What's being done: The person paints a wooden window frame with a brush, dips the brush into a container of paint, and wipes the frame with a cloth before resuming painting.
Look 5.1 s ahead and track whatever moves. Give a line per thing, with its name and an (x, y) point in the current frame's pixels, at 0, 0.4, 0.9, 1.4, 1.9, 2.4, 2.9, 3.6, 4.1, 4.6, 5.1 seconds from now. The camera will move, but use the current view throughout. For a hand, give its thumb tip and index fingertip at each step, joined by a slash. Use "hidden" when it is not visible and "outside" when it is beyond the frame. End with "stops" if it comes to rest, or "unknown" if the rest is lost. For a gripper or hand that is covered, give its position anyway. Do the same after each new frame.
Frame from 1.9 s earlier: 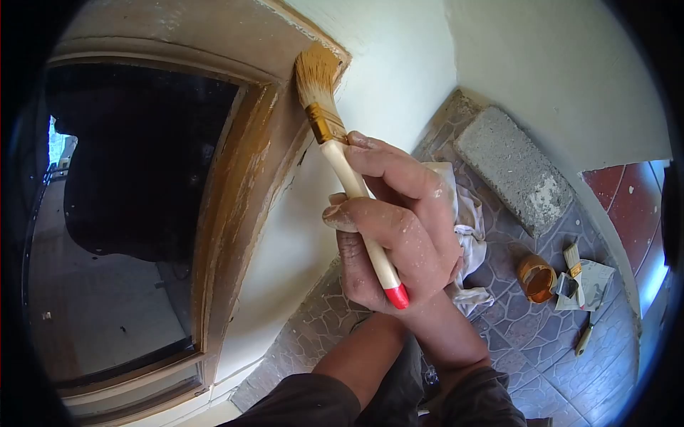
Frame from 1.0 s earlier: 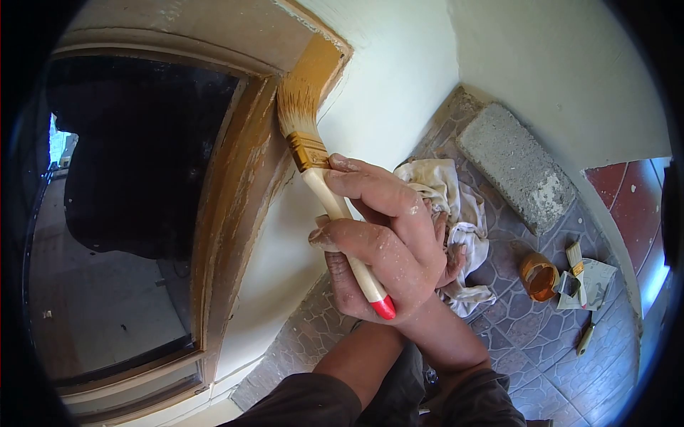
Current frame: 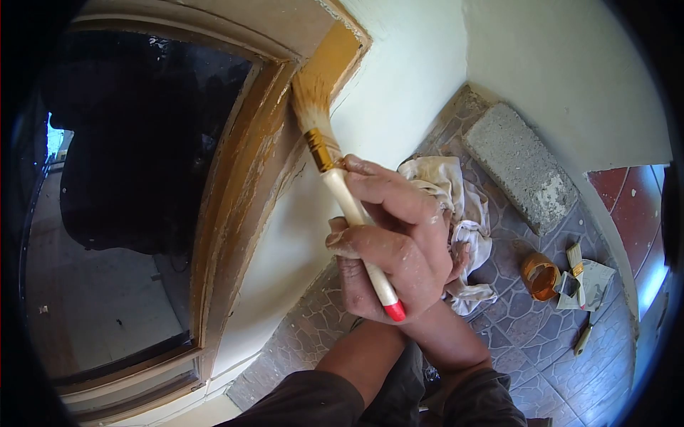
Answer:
wooden paintbrush with red tip: (337, 184) (356, 189) (313, 228) (326, 206) (345, 203) (348, 216) (299, 241) (298, 254) (313, 244) (329, 217) (313, 220)
right hand: (334, 237)/(339, 228) (340, 250)/(350, 243) (323, 285)/(328, 265) (330, 260)/(335, 247) (342, 263)/(347, 248) (335, 273)/(346, 267) (311, 290)/(312, 282) (310, 296)/(310, 295) (317, 283)/(323, 289) (318, 283)/(321, 268) (318, 256)/(323, 262)

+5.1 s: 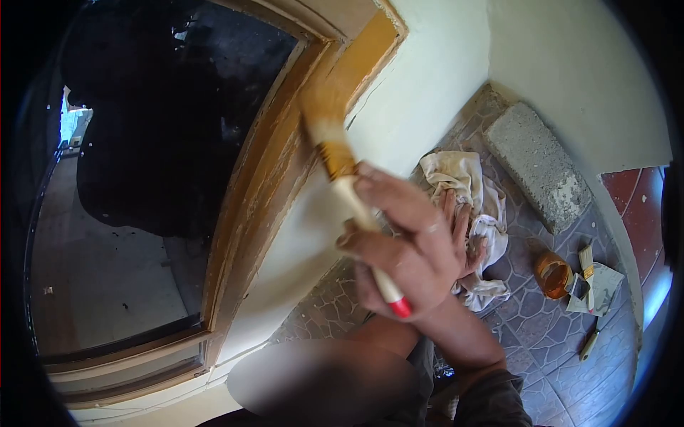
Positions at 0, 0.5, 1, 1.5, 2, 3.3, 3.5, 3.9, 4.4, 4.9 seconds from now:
wooden paintbrush with red tip: (348, 192) (415, 200) (340, 230) (387, 199) (397, 181) (331, 238) (363, 215) (329, 243) (333, 235) (341, 212)
right hand: (349, 230)/(356, 234) (390, 255)/(418, 252) (335, 261)/(365, 254) (349, 255)/(395, 243) (381, 224)/(392, 218) (342, 281)/(347, 272) (352, 254)/(364, 264) (338, 285)/(342, 274) (336, 265)/(345, 271) (346, 266)/(347, 249)

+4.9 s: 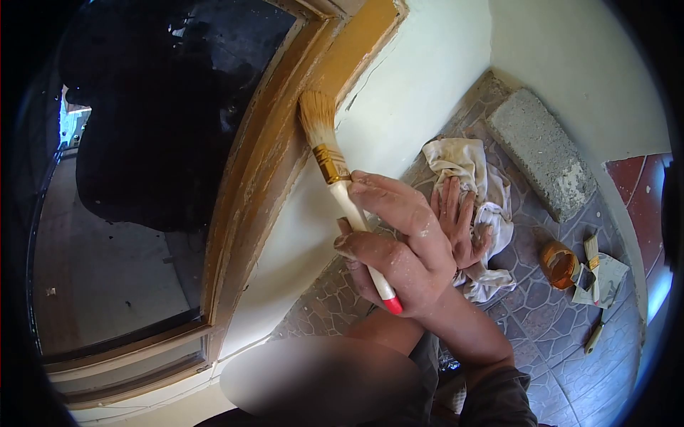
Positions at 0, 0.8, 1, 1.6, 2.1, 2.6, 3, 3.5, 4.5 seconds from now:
wooden paintbrush with red tip: (342, 194) (381, 218) (438, 208) (351, 226) (355, 226) (580, 269) (593, 365) (596, 405) (579, 297)
right hand: (348, 252)/(349, 232) (363, 274)/(384, 263) (411, 257)/(456, 255) (343, 259)/(374, 252) (355, 257)/(376, 248) (624, 297)/(609, 269) (598, 381)/(604, 371) unknown

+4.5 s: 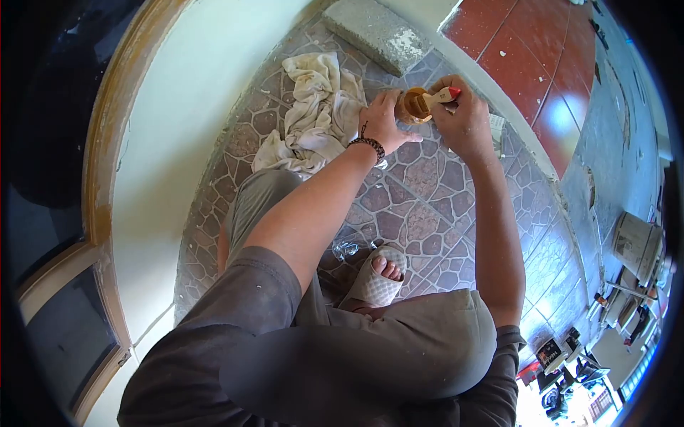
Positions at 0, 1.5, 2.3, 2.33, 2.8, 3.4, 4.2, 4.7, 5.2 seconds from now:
wooden paintbrush with red tip: (436, 99) (435, 106) (433, 109) (432, 108) (439, 107) (431, 115) (466, 64) (238, 27) (198, 42)
left hand: (417, 137)/(399, 92) (418, 128)/(412, 93) (420, 122)/(411, 96) (420, 122)/(412, 95) (420, 127)/(413, 93) (416, 125)/(415, 96) (346, 134)/(332, 93) (349, 121)/(326, 85) (347, 120)/(325, 87)
right hand: (439, 102)/(439, 87) (434, 112)/(441, 102) (430, 109)/(440, 110) (432, 109)/(441, 109) (445, 102)/(450, 99) (435, 130)/(427, 118) (511, 72)/(492, 58) (241, 34)/(257, 13) (191, 72)/(196, 57)

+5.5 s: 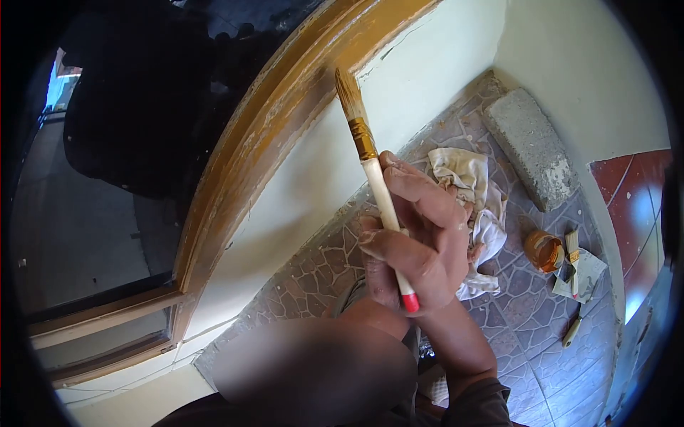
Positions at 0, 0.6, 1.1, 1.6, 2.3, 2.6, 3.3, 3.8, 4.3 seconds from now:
wooden paintbrush with red tip: (374, 176) (341, 177) (334, 166) (348, 163) (319, 176) (345, 176) (319, 181) (351, 170) (318, 183)
right hand: (356, 235)/(366, 234) (329, 252)/(334, 235) (321, 238)/(321, 221) (327, 238)/(339, 220) (318, 246)/(323, 223) (330, 239)/(341, 223) (321, 249)/(327, 226) (339, 242)/(351, 225) (323, 247)/(327, 230)

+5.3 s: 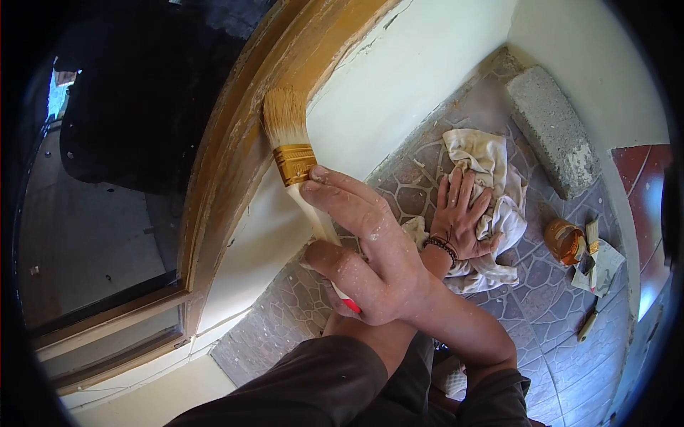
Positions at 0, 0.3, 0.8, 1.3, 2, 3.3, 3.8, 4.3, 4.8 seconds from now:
wooden paintbrush with red tip: (302, 196) (299, 201) (326, 208) (307, 192) (294, 210) (320, 194) (320, 190) (336, 191) (367, 186)
right hand: (315, 272)/(321, 246) (313, 274)/(319, 249) (323, 272)/(333, 262) (318, 262)/(321, 246) (308, 279)/(316, 257) (326, 259)/(333, 249) (328, 260)/(330, 247) (328, 254)/(341, 242) (340, 255)/(388, 232)

